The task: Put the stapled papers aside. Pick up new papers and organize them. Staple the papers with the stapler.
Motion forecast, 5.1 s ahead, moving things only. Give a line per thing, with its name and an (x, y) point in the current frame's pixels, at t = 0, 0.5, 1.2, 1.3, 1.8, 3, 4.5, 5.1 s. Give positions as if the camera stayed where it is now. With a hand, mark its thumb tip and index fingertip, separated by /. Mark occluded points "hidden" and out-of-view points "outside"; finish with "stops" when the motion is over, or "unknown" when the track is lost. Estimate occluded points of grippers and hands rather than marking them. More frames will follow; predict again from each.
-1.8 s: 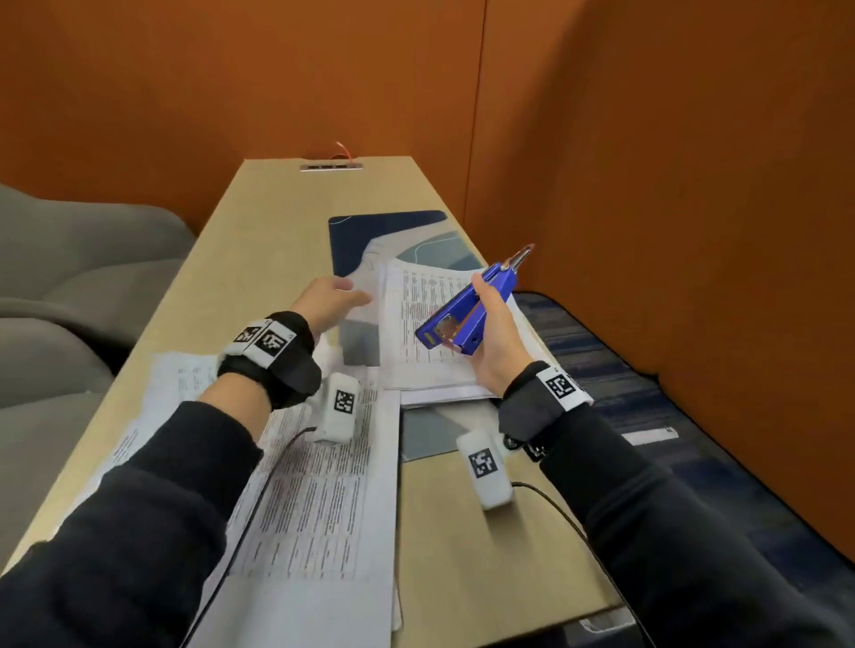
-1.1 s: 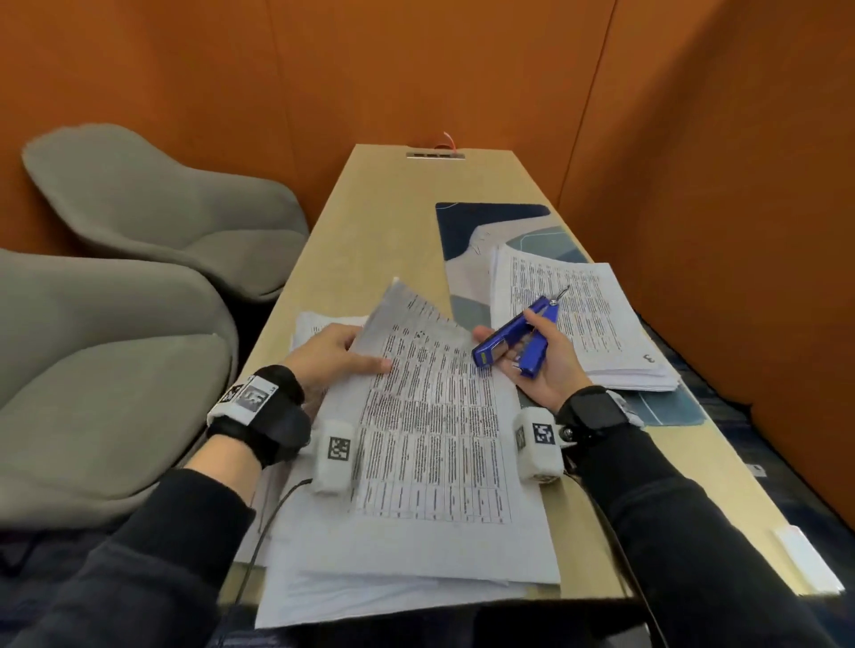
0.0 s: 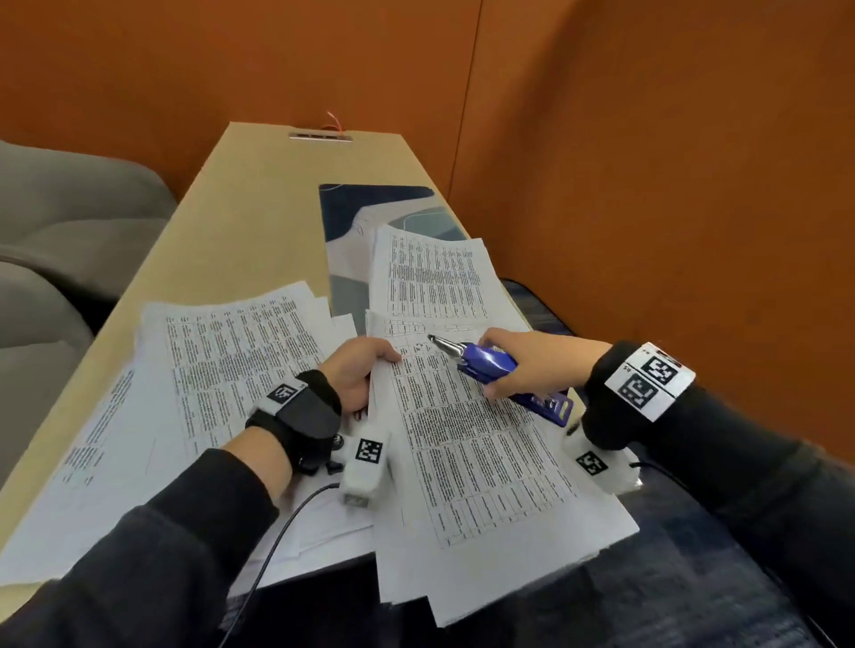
blue stapler: (505, 375) (504, 410) (476, 370) (511, 375) (653, 400) (632, 321) (575, 299) (578, 181)
set of printed sheets: (474, 454) (474, 458) (467, 470) (478, 470) (476, 408) (526, 306) (492, 262) (515, 398)
left hand: (393, 363)/(410, 356) (420, 374)/(432, 353) (428, 365)/(430, 357) (428, 364)/(427, 357) (435, 308)/(435, 302) (479, 226)/(479, 236) (406, 216)/(430, 233) (478, 276)/(480, 308)
right hand: (484, 389)/(480, 357) (469, 400)/(436, 360) (473, 391)/(432, 357) (476, 389)/(432, 356) (618, 368)/(597, 340) (626, 284)/(603, 293) (566, 271)/(557, 253) (574, 134)/(573, 159)

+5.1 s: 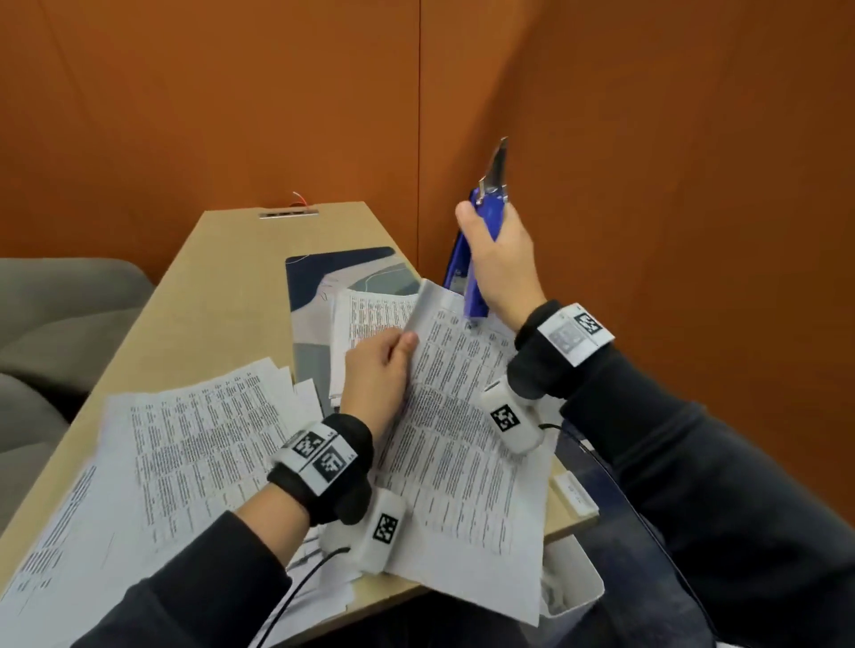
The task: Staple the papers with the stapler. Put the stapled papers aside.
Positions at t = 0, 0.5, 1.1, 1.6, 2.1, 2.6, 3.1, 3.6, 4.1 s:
blue stapler: (478, 240) (454, 259) (428, 270) (510, 239) (424, 310) (293, 398) (311, 395) stops
set of printed sheets: (461, 441) (473, 474) (456, 478) (420, 354) (390, 341) stops
set of printed sheets marked 20: (207, 454) (207, 454) (207, 454) (207, 454) (207, 454) (162, 453) (117, 472) (80, 471) (64, 496)
left hand: (410, 332)/(414, 361) (439, 345)/(431, 371) (446, 336)/(430, 349) (378, 323)/(383, 315) (292, 328)/(274, 325) (138, 419)/(122, 410) (128, 426)/(132, 414) (91, 425)/(99, 410) (96, 426)/(99, 414)
right hand: (465, 204)/(470, 223) (435, 229)/(450, 262) (406, 271)/(434, 301) (494, 223)/(490, 247) (422, 285)/(415, 300) (275, 376)/(266, 388) (301, 383)/(286, 390) (302, 385)/(285, 394) (293, 388)/(290, 391)

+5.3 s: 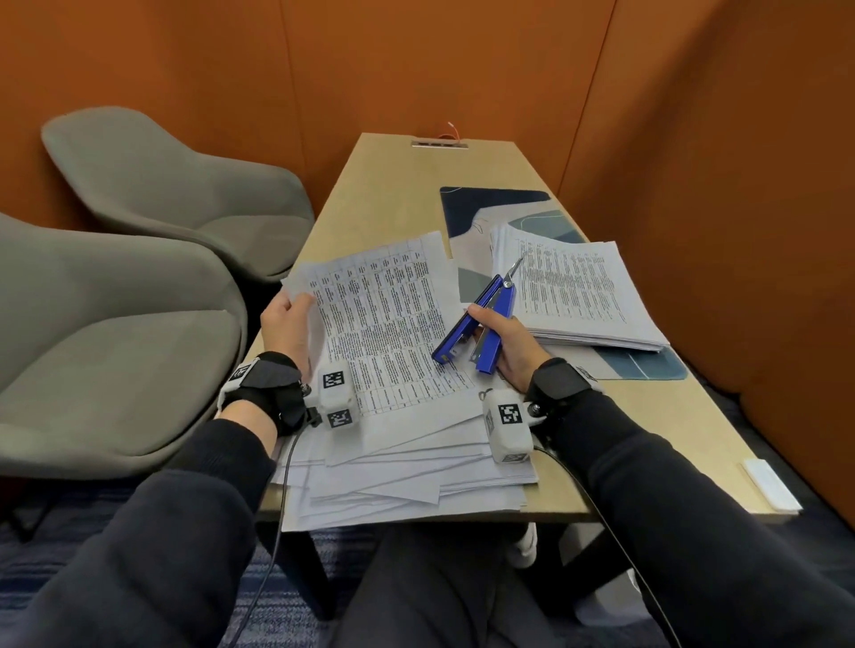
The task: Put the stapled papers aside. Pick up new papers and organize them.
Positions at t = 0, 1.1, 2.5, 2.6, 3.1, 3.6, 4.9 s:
blue stapler: (482, 321) (634, 318) (564, 335) (568, 330) (620, 387) (624, 392) (627, 402)
set of printed sheets marked 20: (383, 334) (596, 403) (594, 430) (589, 431) (594, 431) (591, 435) (604, 439)
left hand: (315, 292)/(316, 288) (501, 345)/(520, 334) (519, 361)/(524, 342) (514, 362)/(521, 343) (524, 352)/(537, 336) (519, 368)/(525, 341) (538, 340)/(546, 337)
right hand: (469, 308)/(460, 312) (605, 323)/(632, 333) (554, 349)/(518, 321) (555, 343)/(522, 313) (572, 363)/(547, 339) (575, 369)/(548, 342) (575, 367)/(550, 330)

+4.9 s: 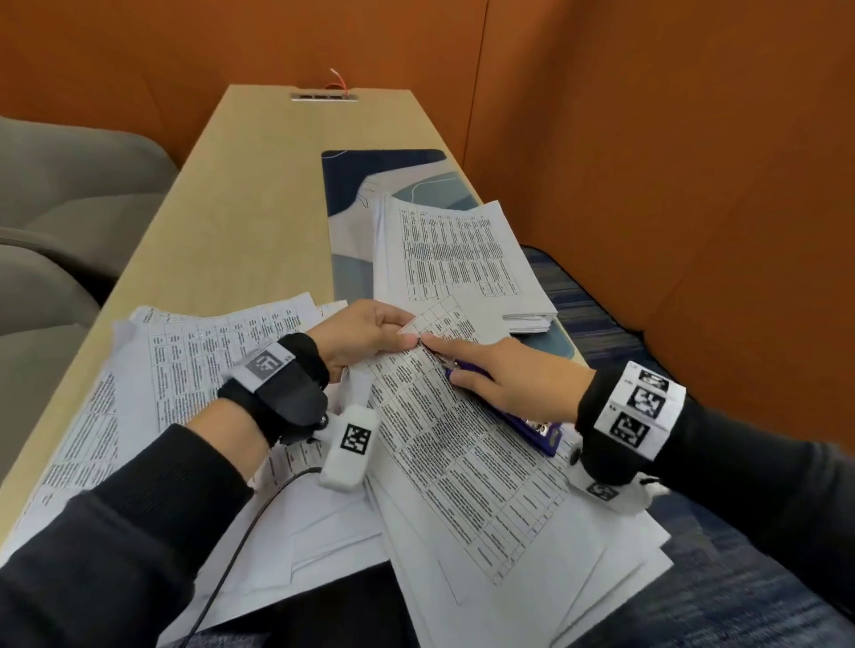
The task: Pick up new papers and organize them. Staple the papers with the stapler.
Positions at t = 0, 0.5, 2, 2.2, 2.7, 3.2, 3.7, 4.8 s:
blue stapler: (505, 405) (489, 341) (647, 319) (597, 281) (578, 288) (571, 263) (584, 286) (573, 267)
set of printed sheets marked 20: (474, 461) (482, 453) (464, 335) (479, 234) (476, 230) (464, 241) (481, 261) (471, 234)
left hand: (412, 343)/(424, 336) (448, 321)/(439, 332) (405, 258)/(411, 245) (398, 161)/(412, 152) (382, 172)/(390, 147) (357, 145)/(332, 103) (374, 178)/(386, 88) (366, 173)/(393, 192)
right hand: (449, 373)/(423, 332) (482, 357)/(432, 325) (638, 274)/(612, 298) (591, 230)/(562, 258) (566, 240)/(554, 239) (568, 210)/(544, 217) (579, 228)/(557, 222) (570, 210)/(545, 214)

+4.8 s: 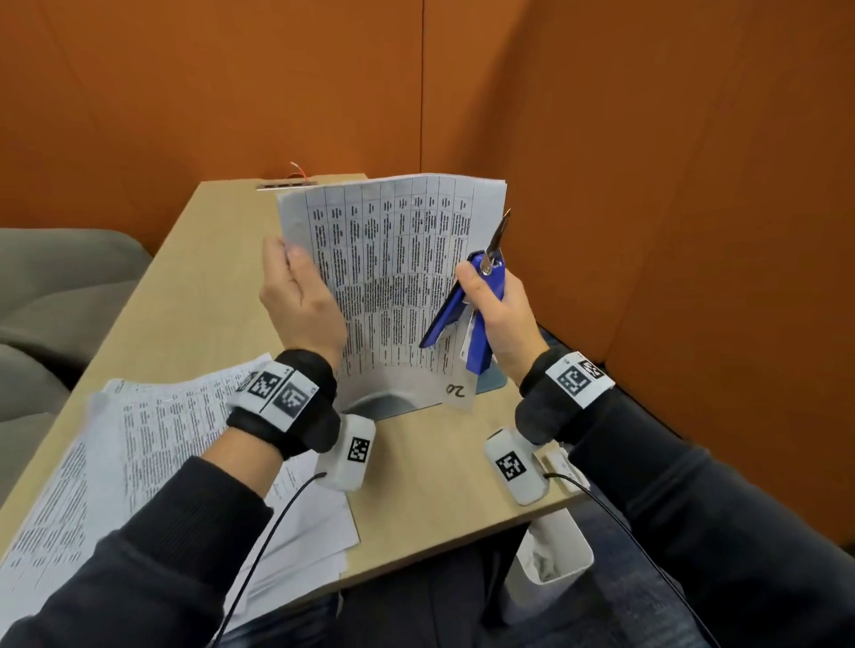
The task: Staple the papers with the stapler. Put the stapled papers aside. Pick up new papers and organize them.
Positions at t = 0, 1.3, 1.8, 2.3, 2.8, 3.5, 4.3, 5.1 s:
blue stapler: (470, 305) (433, 248) (411, 254) (492, 219) (459, 261) (280, 377) (373, 347) (437, 430)
set of printed sheets marked 20: (391, 287) (462, 444) (454, 446) (426, 374) (390, 310) stops
set of printed sheets: (180, 441) (180, 441) (180, 441) (180, 441) (180, 441) (136, 476) (186, 467) (386, 471)
left hand: (295, 251)/(316, 263) (442, 329)/(424, 329) (437, 318)/(427, 315) (385, 331)/(390, 324) (333, 298)/(317, 289) (129, 419)/(80, 420) (203, 379)/(219, 364) (350, 390)/(357, 381)
right hand: (454, 262)/(447, 267) (410, 205)/(424, 245) (384, 255)/(413, 281) (469, 201)/(465, 222) (451, 232)/(448, 252) (265, 365)/(265, 373) (343, 336)/(342, 341) (397, 425)/(384, 384)

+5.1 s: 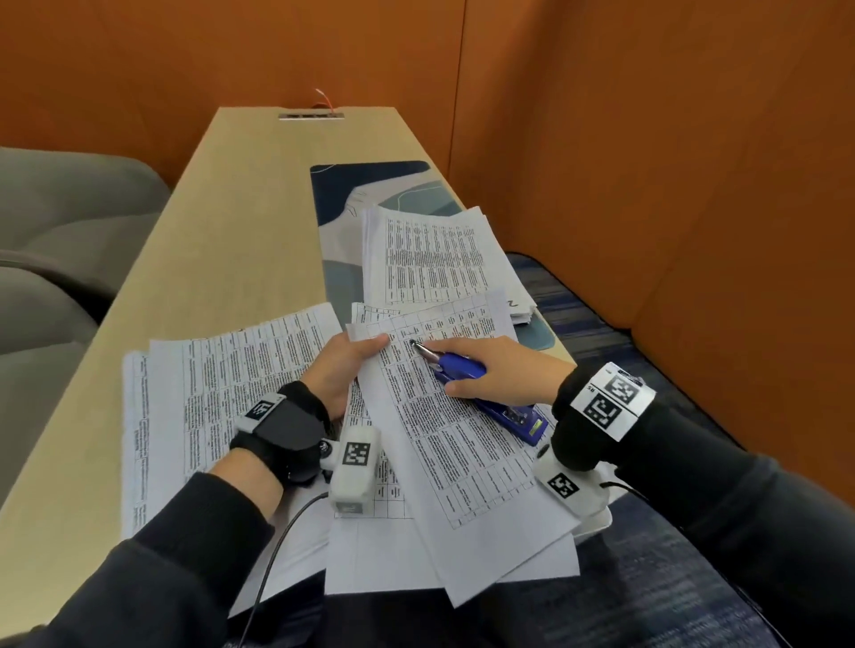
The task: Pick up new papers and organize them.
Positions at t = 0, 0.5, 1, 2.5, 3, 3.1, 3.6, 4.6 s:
blue stapler: (485, 390) (460, 396) (447, 351) (501, 402) (505, 407) (505, 408) (505, 400) (478, 331)
set of printed sheets: (454, 434) (446, 434) (466, 442) (461, 438) (472, 442) (474, 446) (488, 453) (495, 478)
left hand: (391, 341)/(397, 332) (399, 357)/(401, 339) (404, 364)/(409, 342) (406, 339)/(427, 329) (425, 348)/(433, 330) (423, 348)/(430, 331) (418, 345)/(429, 324) (429, 315)/(428, 319)
right hand: (443, 382)/(428, 338) (420, 359)/(408, 321) (451, 366)/(410, 331) (451, 362)/(437, 326) (457, 364)/(441, 316) (455, 362)/(438, 315) (460, 356)/(442, 311) (482, 341)/(436, 300)

